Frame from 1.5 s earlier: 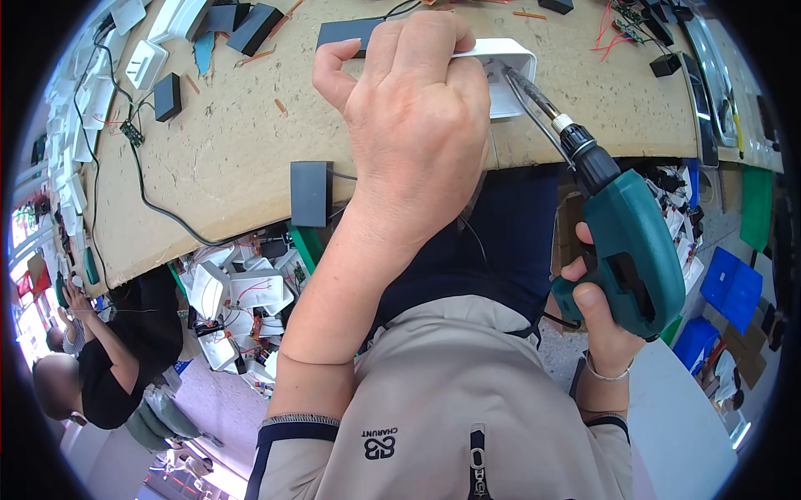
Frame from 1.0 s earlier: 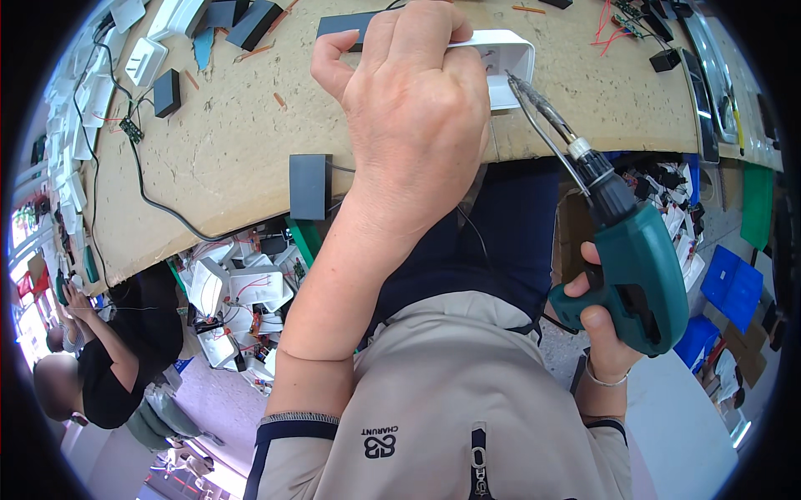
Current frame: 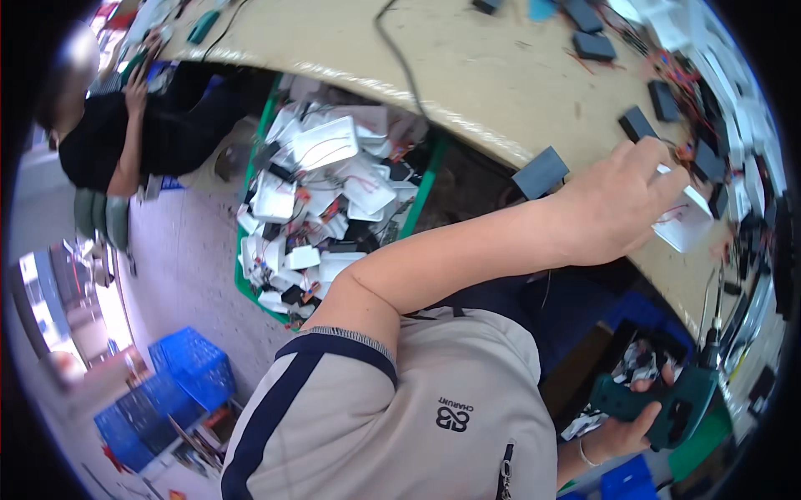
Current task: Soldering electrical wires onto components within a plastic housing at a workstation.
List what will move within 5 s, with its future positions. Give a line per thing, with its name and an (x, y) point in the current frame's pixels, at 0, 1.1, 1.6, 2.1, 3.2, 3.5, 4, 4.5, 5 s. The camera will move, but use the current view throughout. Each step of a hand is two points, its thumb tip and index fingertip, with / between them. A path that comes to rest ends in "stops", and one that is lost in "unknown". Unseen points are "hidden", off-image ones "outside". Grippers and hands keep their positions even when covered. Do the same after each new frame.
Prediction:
green soldering gun: (686, 394) (705, 344) (700, 365) (697, 368) (722, 293) (719, 288) (715, 297) (710, 284) (716, 283)
white plastic housing: outside outside outside outside (690, 217) (674, 220) stops
black box with wired circuit board: (487, 5) (487, 5) (487, 5) (487, 5) (487, 5) (487, 5) outside (573, 141) (573, 146)
left hand: (642, 215)/(672, 175) (247, 241)/(226, 228) outside outside (671, 227)/(682, 189) outside outside (650, 224)/(682, 227) (645, 237)/(673, 241)
right hand: (657, 405)/(674, 378) (678, 367)/(694, 319) (671, 387)/(689, 349) (674, 382)/(692, 349) (720, 320)/(717, 266) (711, 323)/(712, 264) (706, 328)/(708, 270) (697, 314)/(708, 263) (709, 312)/(709, 247)

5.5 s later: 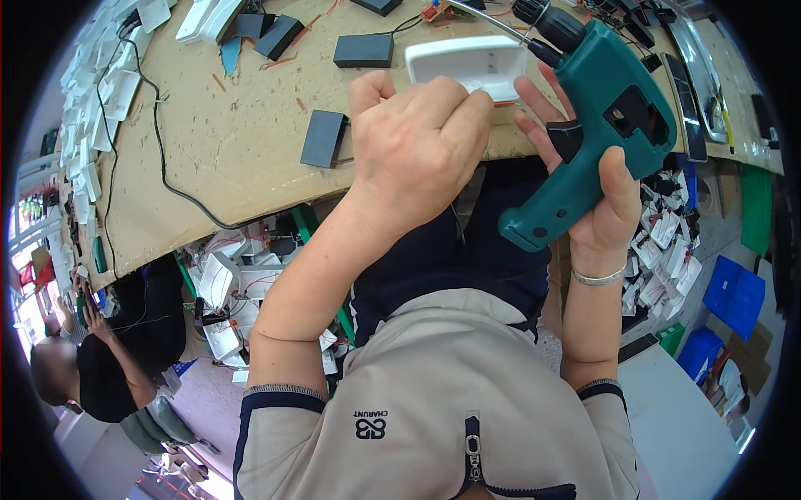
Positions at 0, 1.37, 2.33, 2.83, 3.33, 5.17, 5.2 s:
green soldering gun: (611, 100) (639, 124) (628, 198) (621, 183) (624, 179) (628, 187) (629, 188)
white plastic housing: (467, 70) (482, 58) (492, 56) (492, 56) hidden hidden hidden
left hand: (471, 118)/(476, 110) (481, 82)/(478, 73) (504, 46)/(498, 45) (501, 43)/(497, 46) unknown
right hand: (624, 152)/(571, 67) (656, 173)/(603, 103) (608, 241)/(604, 188) (597, 226)/(603, 177) (595, 226)/(604, 184) (599, 235)/(612, 184) (600, 236)/(612, 184)

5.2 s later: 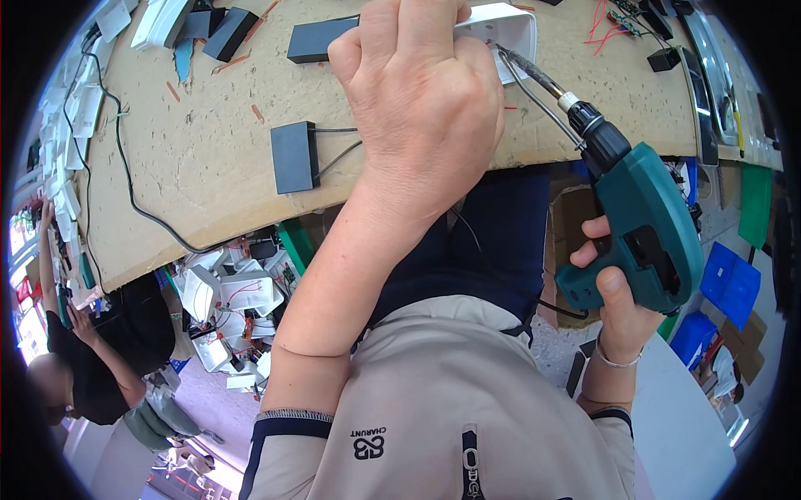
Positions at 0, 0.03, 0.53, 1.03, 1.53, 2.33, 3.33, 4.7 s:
green soldering gun: (642, 210) (643, 211) (662, 244) (680, 254) (678, 246) (680, 257) (655, 224) (641, 197)
white plastic housing: hidden hidden (485, 46) (463, 40) (472, 58) (463, 47) (485, 47) (498, 48)
right hand: (605, 270)/(621, 198) (606, 271)/(622, 199) (625, 306)/(639, 214) (654, 310)/(655, 221) (656, 258)/(648, 233) (653, 307)/(661, 223) (622, 282)/(625, 202) (599, 254)/(616, 191)

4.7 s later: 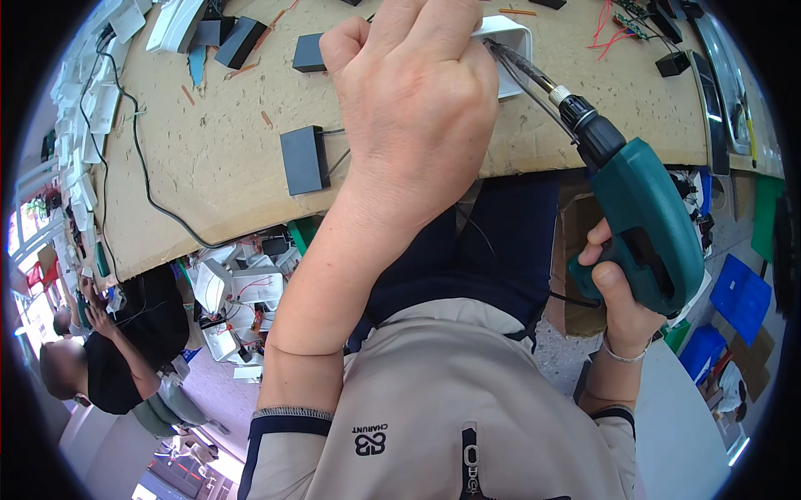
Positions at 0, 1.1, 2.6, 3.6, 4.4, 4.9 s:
green soldering gun: (642, 206) (635, 208) (671, 264) (696, 201) (680, 208) (687, 205)
white plastic housing: (488, 56) (488, 56) (484, 60) (189, 356) hidden hidden
white plastic housing: (185, 22) (185, 22) (185, 22) (185, 22) (185, 22) (133, 44)
left hand: (492, 18)/(503, 21) (492, 15)/(502, 24) (505, 37)/(515, 26) (207, 373)/(182, 357) (152, 184)/(118, 170) (120, 62)/(118, 45)
right hand: (595, 264)/(619, 200) (592, 269)/(611, 197) (635, 318)/(652, 226) (669, 261)/(649, 184) (661, 267)/(656, 182) (670, 257)/(664, 181)

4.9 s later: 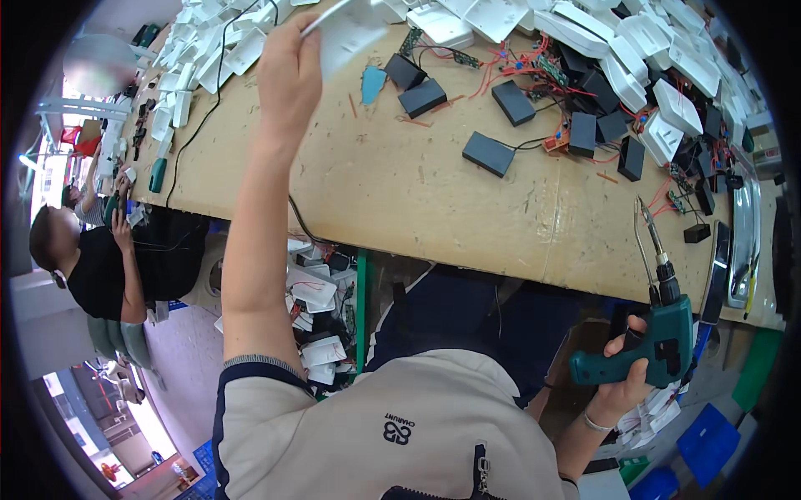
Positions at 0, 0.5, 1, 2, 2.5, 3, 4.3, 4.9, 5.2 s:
green soldering gun: (667, 334) (670, 351) (667, 347) (669, 345) (667, 338) (667, 323) (612, 382) (616, 370) (619, 362)
white plastic housing: (347, 32) (569, 229) (570, 228) (570, 228) (570, 228) (570, 228) (584, 231) (583, 232) (588, 237)
black box with wired circuit board: (488, 154) (488, 154) (489, 163) (347, 156) (381, 171) (467, 227) stops
black box with wires: (582, 134) (582, 134) (582, 134) (522, 139) (527, 147) stops
black box with wires: (631, 157) (631, 157) (631, 157) (585, 177) (589, 182) (589, 182) hidden hidden hidden
left hand: (324, 37)/(327, 18) (556, 234)/(573, 195) (501, 171)/(506, 143) (465, 160)/(452, 127) (471, 205)/(477, 191) (552, 275)/(565, 268) (586, 228)/(582, 225) (590, 225)/(586, 224) (594, 228)/(589, 226)
right hand: (645, 365)/(657, 316) (645, 379)/(662, 329) (643, 378)/(659, 328) (641, 385)/(656, 327) (641, 381)/(649, 317) (649, 368)/(651, 300) (576, 408)/(600, 364) (582, 393)/(608, 354) (582, 388)/(609, 351)

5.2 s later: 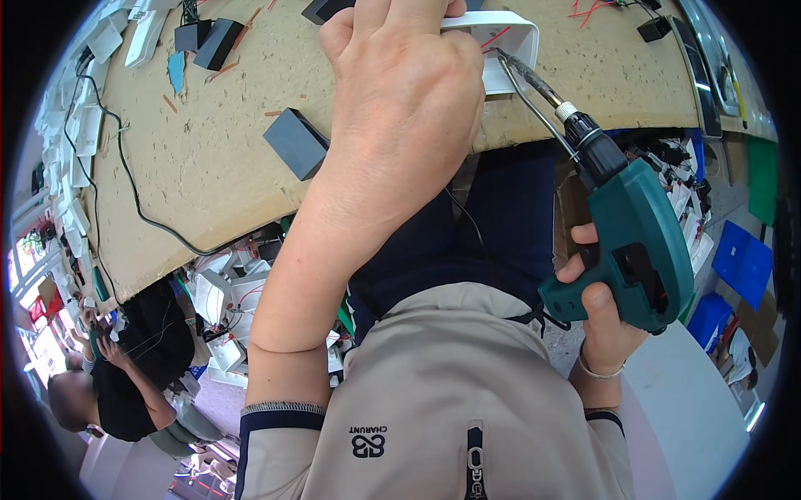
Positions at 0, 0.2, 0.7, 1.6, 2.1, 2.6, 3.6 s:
left hand: (489, 37)/(479, 37) (466, 64)/(462, 63) (481, 37)/(472, 38) (478, 39)/(468, 41) (460, 54)/(454, 57) (463, 52)/(458, 56) (468, 52)/(460, 51)
right hand: (595, 286)/(613, 212) (596, 282)/(614, 211) (586, 278)/(603, 215) (582, 279)/(603, 215) (580, 281)/(600, 220) (587, 284)/(609, 215) (592, 303)/(615, 222)

